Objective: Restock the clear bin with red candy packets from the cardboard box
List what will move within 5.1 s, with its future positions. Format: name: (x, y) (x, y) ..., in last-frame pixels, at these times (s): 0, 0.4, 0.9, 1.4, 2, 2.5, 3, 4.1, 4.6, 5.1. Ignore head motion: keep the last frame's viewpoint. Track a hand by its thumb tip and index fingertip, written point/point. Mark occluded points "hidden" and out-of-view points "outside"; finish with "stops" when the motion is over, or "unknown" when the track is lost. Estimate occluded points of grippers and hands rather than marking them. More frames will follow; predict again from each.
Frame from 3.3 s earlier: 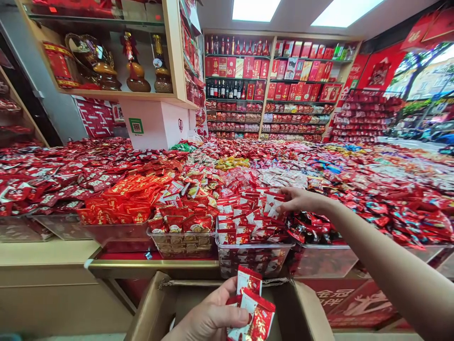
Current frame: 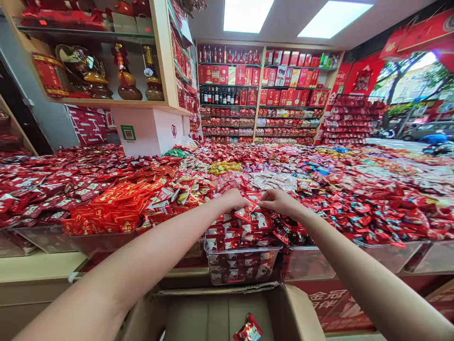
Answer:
bunch of red and white candy packets: (248, 207) (249, 206) (245, 204) (240, 210) (245, 209) (241, 207) (247, 205) (243, 200) (238, 202) (246, 202)
left hand: (251, 205)/(245, 205) (246, 203)/(243, 203) (246, 194)/(239, 198) (240, 202)/(237, 205) (250, 206)/(251, 199) (240, 209)/(238, 202) (243, 206)/(242, 199) (244, 192)/(239, 192) (238, 198)/(233, 198) (240, 199)/(239, 200)
right hand: (260, 204)/(263, 204) (260, 205)/(263, 204) (260, 206)/(260, 207) (253, 218)/(254, 221) (255, 198)/(261, 203) (247, 202)/(248, 198) (257, 204)/(258, 200) (257, 210)/(255, 214) (251, 208)/(249, 211) (258, 200)/(260, 203)

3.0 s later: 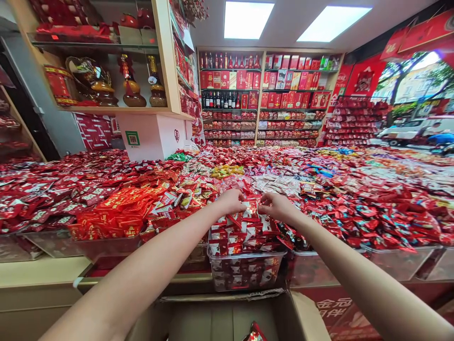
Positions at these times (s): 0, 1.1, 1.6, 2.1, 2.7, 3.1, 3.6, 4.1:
bunch of red and white candy packets: (250, 208) (246, 203) (241, 205) (249, 205) (254, 204) (253, 205) (251, 207) (243, 216)
left hand: (246, 209)/(245, 203) (247, 196)/(242, 196) (241, 202)/(236, 202) (244, 203)/(242, 204) (242, 201)/(240, 202) (247, 203)/(244, 204) (244, 200)/(241, 196) (246, 212)/(241, 210)
right hand: (260, 208)/(262, 204) (260, 214)/(259, 218) (254, 212)/(253, 215) (262, 204)/(264, 206) (267, 204)/(268, 199) (265, 207)/(266, 204) (260, 211)/(261, 211) (249, 224)/(247, 225)

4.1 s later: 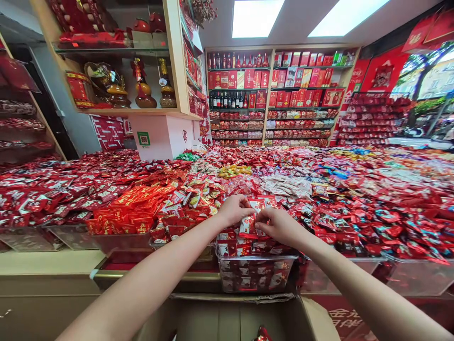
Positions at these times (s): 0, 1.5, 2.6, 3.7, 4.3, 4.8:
bunch of red and white candy packets: (252, 216) (256, 217) (265, 216) hidden hidden hidden
left hand: (255, 212)/(249, 210) (251, 211)/(253, 208) (270, 226)/(267, 211) (256, 197)/(255, 195) (267, 220)/(267, 202) (273, 219)/(262, 201)
right hand: (258, 224)/(256, 226) (268, 225)/(267, 227) (275, 223)/(269, 210) (266, 230)/(257, 215) (277, 220)/(271, 206) (276, 210)/(271, 199)

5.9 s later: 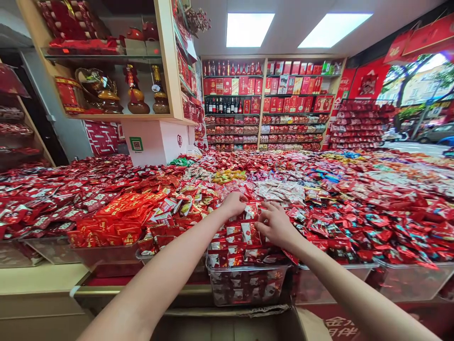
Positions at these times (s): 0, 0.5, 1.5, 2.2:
left hand: (244, 206)/(248, 203) (247, 206)/(251, 205) (268, 228)/(274, 207) (270, 223)/(266, 208)
right hand: (257, 223)/(259, 226) (262, 223)/(265, 227) (278, 225)/(269, 211) (284, 231)/(277, 216)

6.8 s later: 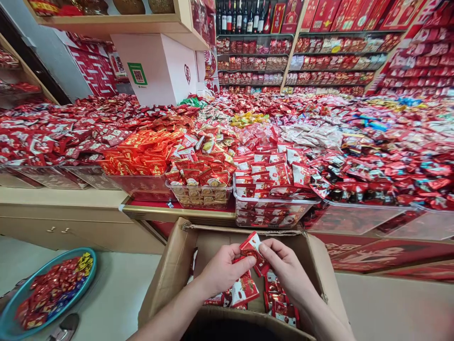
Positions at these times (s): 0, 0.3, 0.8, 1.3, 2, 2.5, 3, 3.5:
red and white candy packet: (252, 249) (252, 255) (255, 249) (258, 249) (269, 169) (261, 183) (259, 183) (259, 186)
red and white candy packet: (243, 289) (243, 286) (245, 283) (239, 283) (239, 232) stops
left hand: (256, 259)/(260, 255) (253, 253)/(256, 261) (251, 248)/(259, 255) (248, 244)/(254, 258) (245, 203)/(255, 194) (248, 204)/(254, 191) (254, 203)/(262, 192) (251, 203)/(257, 196)
right hand: (263, 247)/(260, 254) (261, 249)/(265, 261) (262, 255)/(260, 253) (264, 237)/(262, 244) (274, 162)/(272, 168) (267, 173)/(262, 177) (264, 172)/(261, 173) (267, 174)/(267, 177)

